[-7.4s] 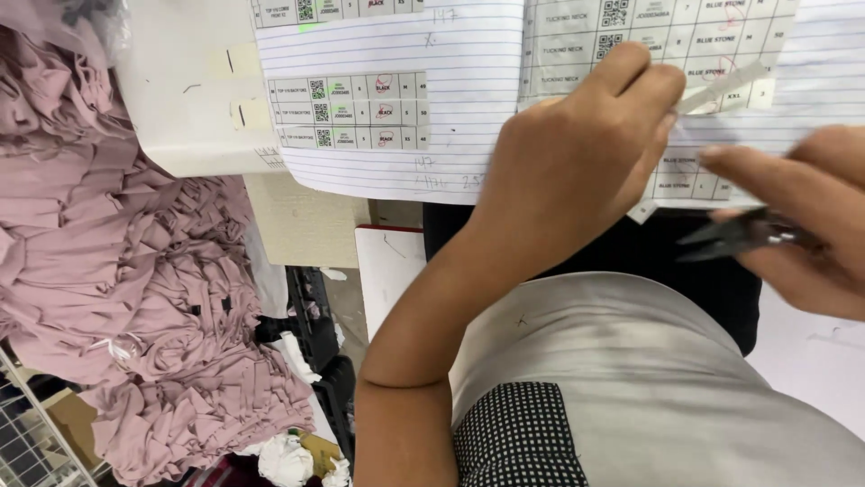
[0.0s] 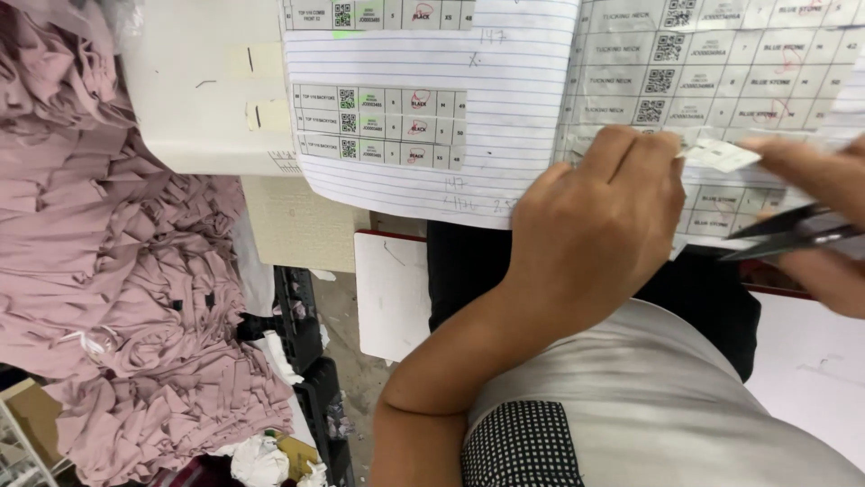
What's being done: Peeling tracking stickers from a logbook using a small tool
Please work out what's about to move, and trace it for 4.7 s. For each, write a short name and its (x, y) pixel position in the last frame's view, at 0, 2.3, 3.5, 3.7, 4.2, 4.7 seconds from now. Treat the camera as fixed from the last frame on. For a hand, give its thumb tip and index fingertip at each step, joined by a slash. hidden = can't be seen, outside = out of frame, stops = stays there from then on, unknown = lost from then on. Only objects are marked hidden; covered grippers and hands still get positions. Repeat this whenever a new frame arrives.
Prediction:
black thread snips: hidden (770, 162) (753, 135) (761, 128) (750, 127) (751, 123)
white XXL tracking sticker strip: (710, 153) (708, 199) (700, 123) (721, 142) (705, 151) (715, 127)
white tracking sticker strip: (677, 248) hidden (660, 237) (659, 235) stops
left hand: (678, 157)/(672, 147) (676, 177)/(672, 185) (669, 133)/(662, 132) (674, 144)/(669, 132) (656, 142)/(664, 136) (665, 137)/(672, 134)

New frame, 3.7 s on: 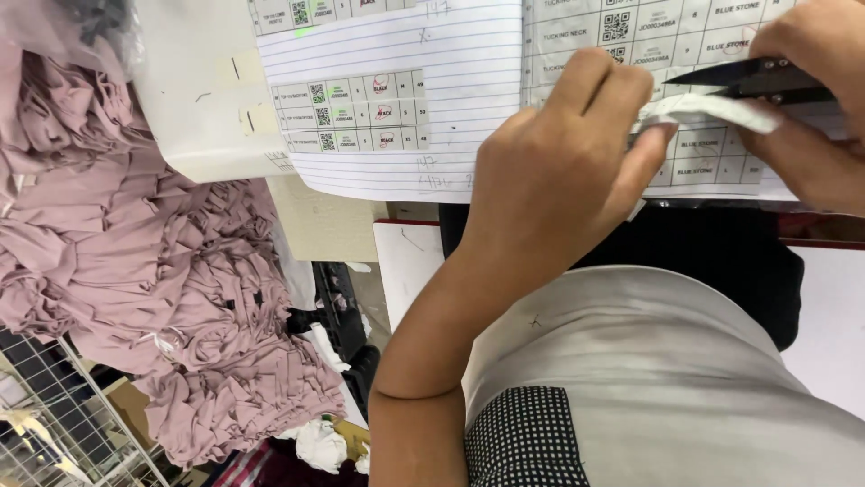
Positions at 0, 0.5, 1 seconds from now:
white XXL tracking sticker strip: (689, 107) (676, 118) (681, 91)
left hand: (643, 113)/(633, 103) (625, 113)/(630, 107) (632, 108)/(637, 104)

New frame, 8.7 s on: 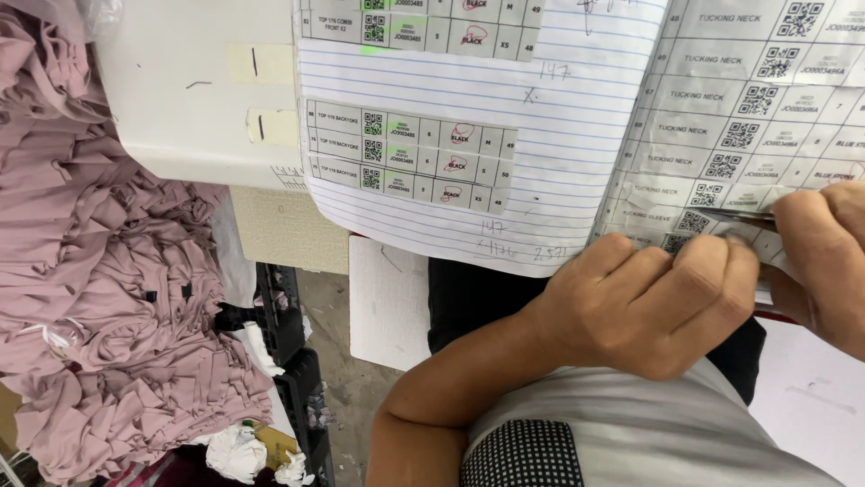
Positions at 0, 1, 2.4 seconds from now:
white XXL tracking sticker strip: (730, 233) hidden (731, 267)
left hand: (725, 266)/(734, 255) (769, 255)/(719, 224) (718, 245)/(724, 217)

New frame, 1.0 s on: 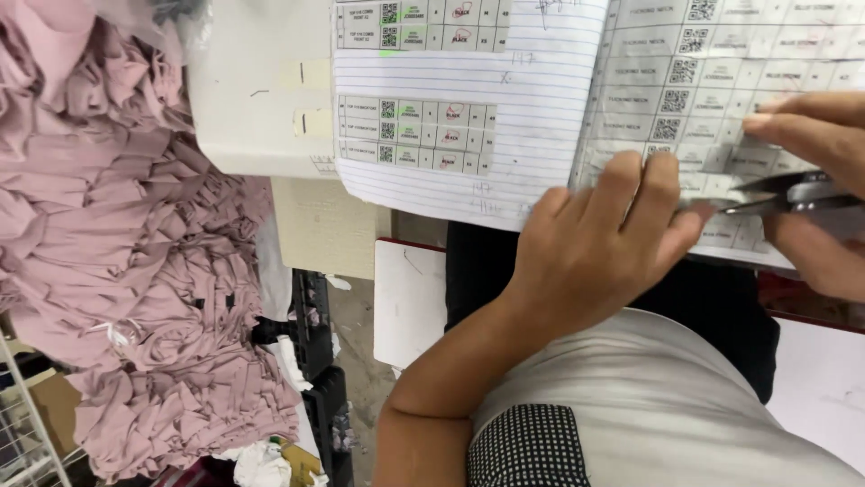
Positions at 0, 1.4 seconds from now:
left hand: (712, 197)/(662, 169) (663, 187)/(670, 167)
right hand: (778, 200)/(761, 115) (781, 206)/(751, 143)

